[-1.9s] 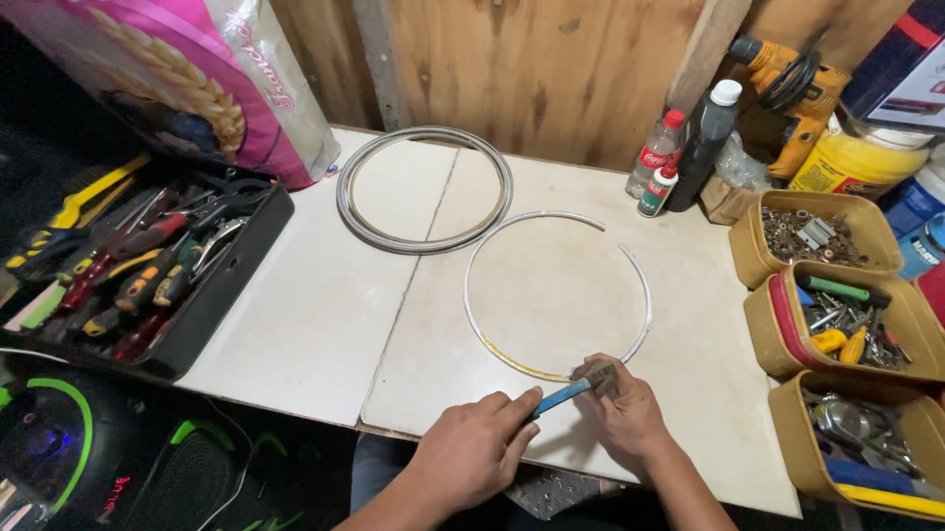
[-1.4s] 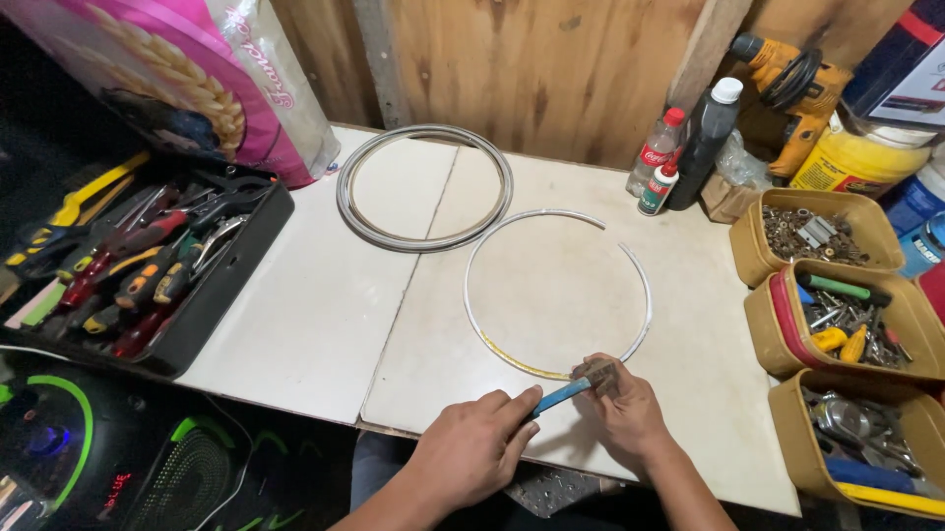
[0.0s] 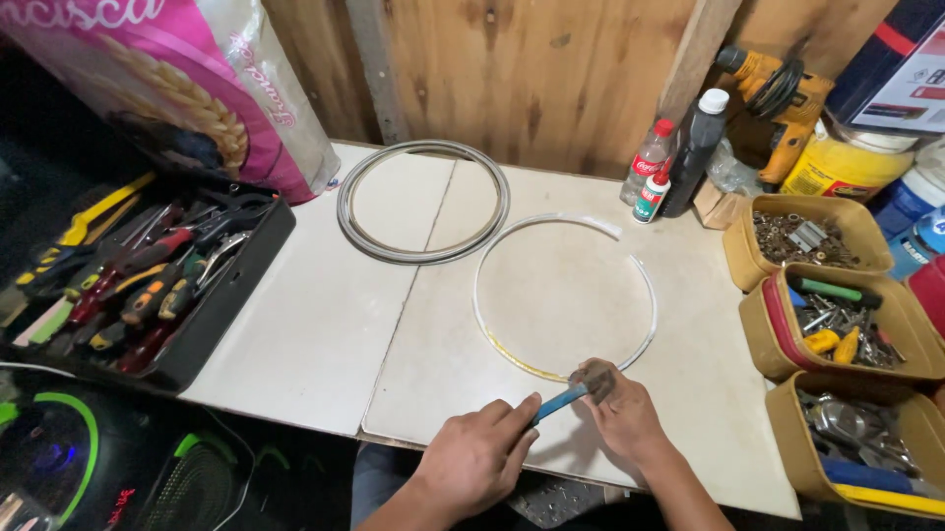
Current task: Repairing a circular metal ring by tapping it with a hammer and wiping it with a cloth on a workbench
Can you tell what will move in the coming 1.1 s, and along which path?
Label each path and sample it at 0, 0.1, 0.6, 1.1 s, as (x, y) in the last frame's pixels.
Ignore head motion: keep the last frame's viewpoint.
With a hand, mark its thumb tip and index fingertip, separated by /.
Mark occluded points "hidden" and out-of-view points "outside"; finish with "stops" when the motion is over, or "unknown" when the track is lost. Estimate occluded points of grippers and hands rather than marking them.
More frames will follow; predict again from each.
claw hammer with blue and black handle: (551, 406) (547, 402) (479, 398) (406, 353)
screwdriver with red and black handle: (592, 383) (597, 382) (595, 374) (621, 367)
left hand: (534, 438)/(538, 397) (531, 431)/(534, 391) (482, 416)/(479, 382) (416, 370)/(422, 374)
right hand: (582, 390)/(578, 373) (586, 389)/(583, 367) (586, 388)/(596, 360) (613, 378)/(626, 355)

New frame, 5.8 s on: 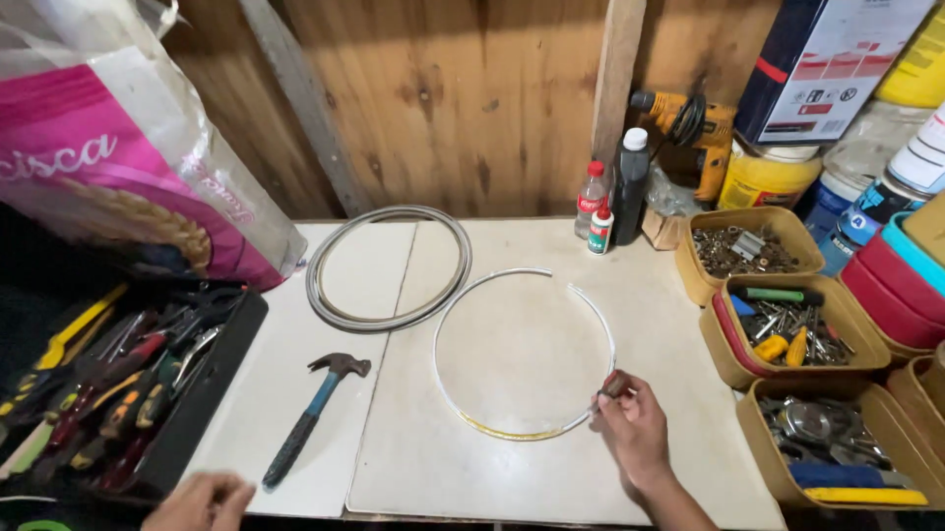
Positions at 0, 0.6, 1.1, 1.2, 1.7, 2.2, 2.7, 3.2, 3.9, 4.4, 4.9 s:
thin open metal ring with yellow section: (526, 354) (526, 354) (526, 354) (526, 354) (525, 352) (514, 349) (501, 351) (468, 355) stops
screwdriver with red and black handle: (610, 389) (595, 416) (560, 408) (557, 410) (601, 395) (625, 407) (569, 397) (551, 405) (553, 414) (547, 424) (551, 428)
left hand: (257, 477)/(255, 478) (486, 454)/(482, 421) (447, 457)/(442, 432) (435, 453)/(429, 427) (468, 430)/(471, 410) (470, 403)/(445, 376) (492, 427)/(477, 401) (488, 425)/(475, 397) (489, 425)/(475, 397) (488, 426)/(475, 397) (359, 410)/(333, 386)
right hand: (603, 402)/(612, 382) (587, 431)/(597, 403) (555, 424)/(563, 399) (551, 425)/(560, 400) (594, 410)/(604, 386) (616, 417)/(626, 396) (564, 410)/(572, 384) (547, 418)/(550, 396) (550, 425)/(549, 401) (539, 434)/(542, 422) (546, 438)/(543, 421)

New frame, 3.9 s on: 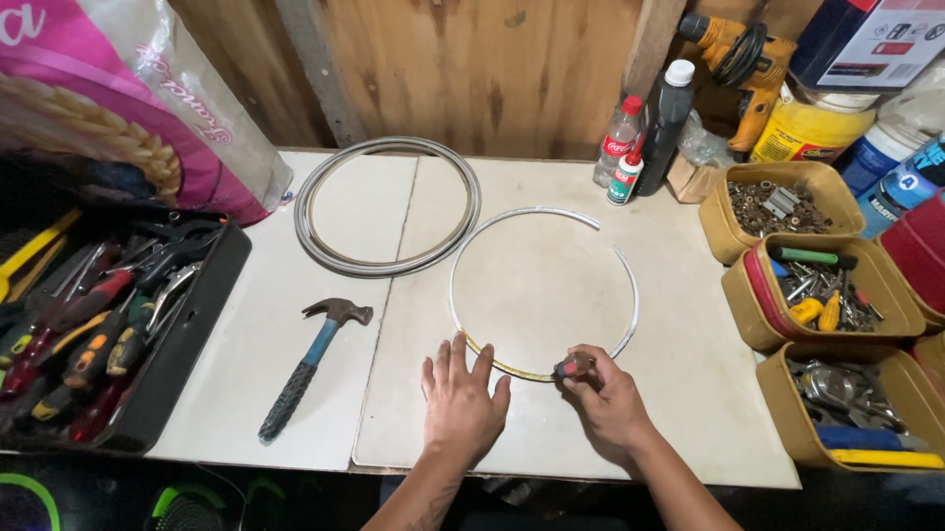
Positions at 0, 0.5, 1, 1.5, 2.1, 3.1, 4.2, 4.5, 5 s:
claw hammer with blue and black handle: (313, 357) (313, 357) (313, 357) (327, 359) (344, 389) (501, 421) (520, 413) (529, 411) (535, 403)
screwdriver with red and black handle: (571, 369) (570, 380) (572, 384) (565, 383) (563, 386) (566, 370) stops
left hand: (506, 379)/(489, 349) (505, 380)/(489, 350) (362, 360)/(332, 333) (335, 386)/(335, 354) (352, 405)/(340, 401) (496, 453)/(496, 403) (504, 453)/(515, 405) (509, 453)/(522, 401) (508, 444)/(523, 394)
right hand: (568, 380)/(568, 355) (561, 390)/(565, 378) (567, 394)/(564, 377) (576, 396)/(561, 378) (576, 399)/(556, 373) (563, 385)/(558, 364) (559, 381)/(545, 355) (559, 381)/(546, 358) (561, 379)/(555, 377)

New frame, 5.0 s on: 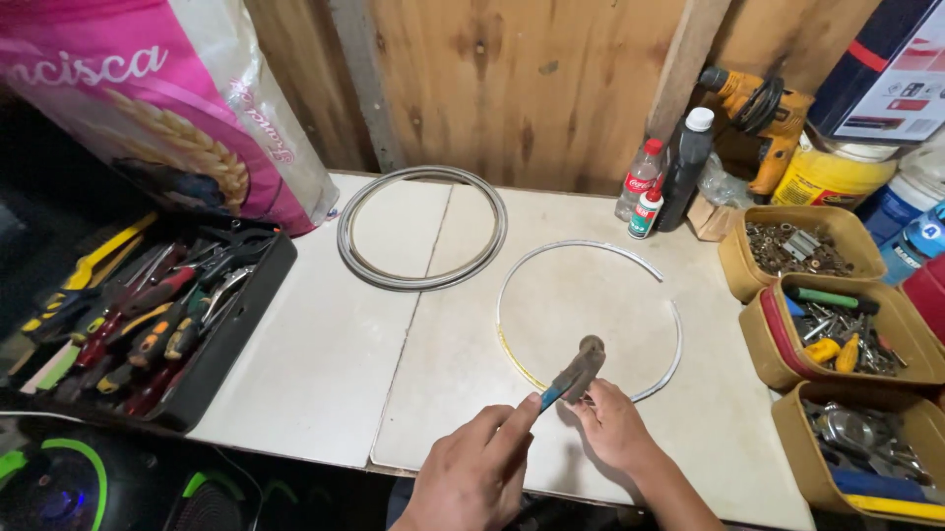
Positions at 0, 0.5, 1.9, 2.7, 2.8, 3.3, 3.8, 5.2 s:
claw hammer with blue and black handle: (543, 403) (547, 405) (509, 407) stops
screwdriver with red and black handle: (577, 397) (579, 392) (597, 401) (592, 404) (591, 405) stops
left hand: (517, 447)/(534, 399) (516, 449)/(537, 399) (502, 447)/(504, 402) stops
right hand: (573, 400)/(568, 398) (574, 398)/(562, 379) (588, 414)/(594, 386) (586, 418)/(592, 392) (586, 417)/(592, 392) (581, 421)/(588, 393) stops

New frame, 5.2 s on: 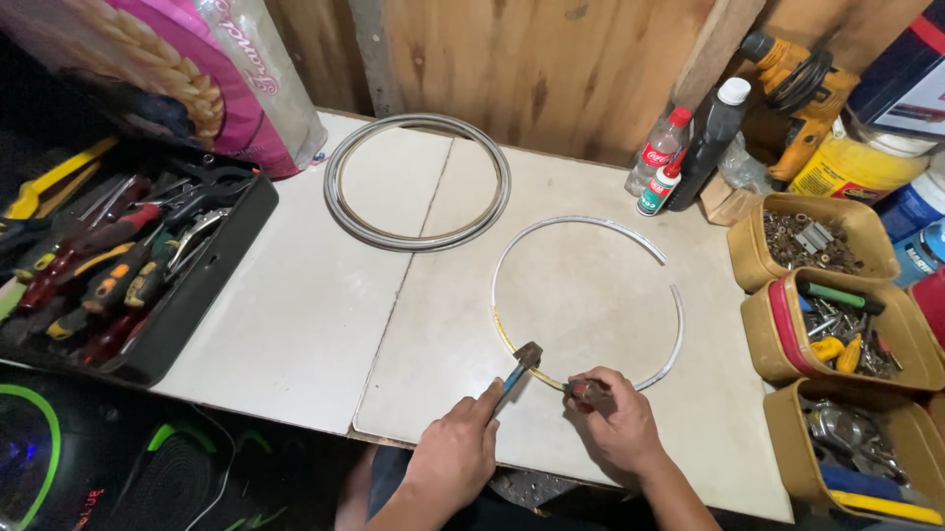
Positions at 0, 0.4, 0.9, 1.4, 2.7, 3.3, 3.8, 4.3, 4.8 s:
claw hammer with blue and black handle: (505, 388) (503, 385) (541, 392) (538, 394) (554, 402) (571, 423) (574, 410) (552, 398) (497, 381)
left hand: (494, 426)/(498, 380) (495, 421)/(498, 376) (529, 430)/(540, 378) (524, 433)/(535, 382) (530, 440)/(550, 391) (525, 476)/(569, 417) (531, 456)/(569, 408) (520, 441)/(547, 389) (485, 415)/(491, 371)
right hand: (576, 404)/(581, 378) (585, 406)/(575, 375) (579, 393)/(585, 364) (579, 395)/(580, 365) (577, 395)/(573, 380) (575, 394)/(571, 366) (581, 395)/(574, 364) (576, 393)/(571, 382) (586, 392)/(591, 362)

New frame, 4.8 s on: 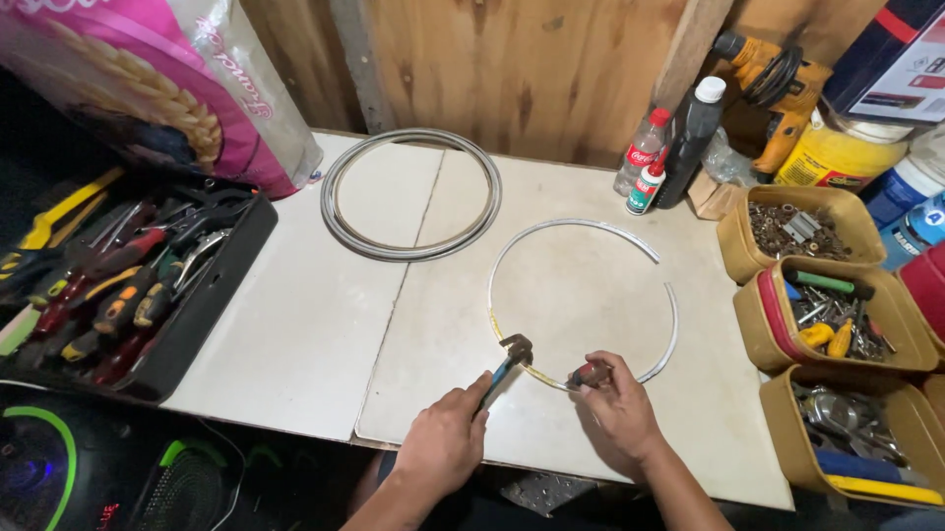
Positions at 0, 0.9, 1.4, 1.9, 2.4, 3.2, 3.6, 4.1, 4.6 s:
claw hammer with blue and black handle: (493, 382) (494, 390) (495, 391) (495, 391) (497, 391) (493, 391) (543, 400) (534, 396) (544, 417)
screwdriver with red and black handle: (588, 375) (579, 370) (577, 371) (570, 383) (575, 379) (568, 387) (576, 386) (574, 382) (567, 379)
left hand: (483, 415)/(486, 373) (486, 427)/(489, 382) (485, 427)/(488, 383) (485, 427)/(488, 383) (486, 428)/(489, 383) (487, 427)/(489, 382) (520, 440)/(538, 391) (513, 436)/(528, 387) (505, 455)/(532, 407)
right hand: (581, 389)/(586, 360) (571, 385)/(571, 353) (572, 385)/(573, 347) (571, 397)/(563, 367) (569, 395)/(568, 363) (573, 401)/(560, 373) (567, 392)/(563, 372) (564, 392)/(564, 387) (581, 397)/(562, 372)

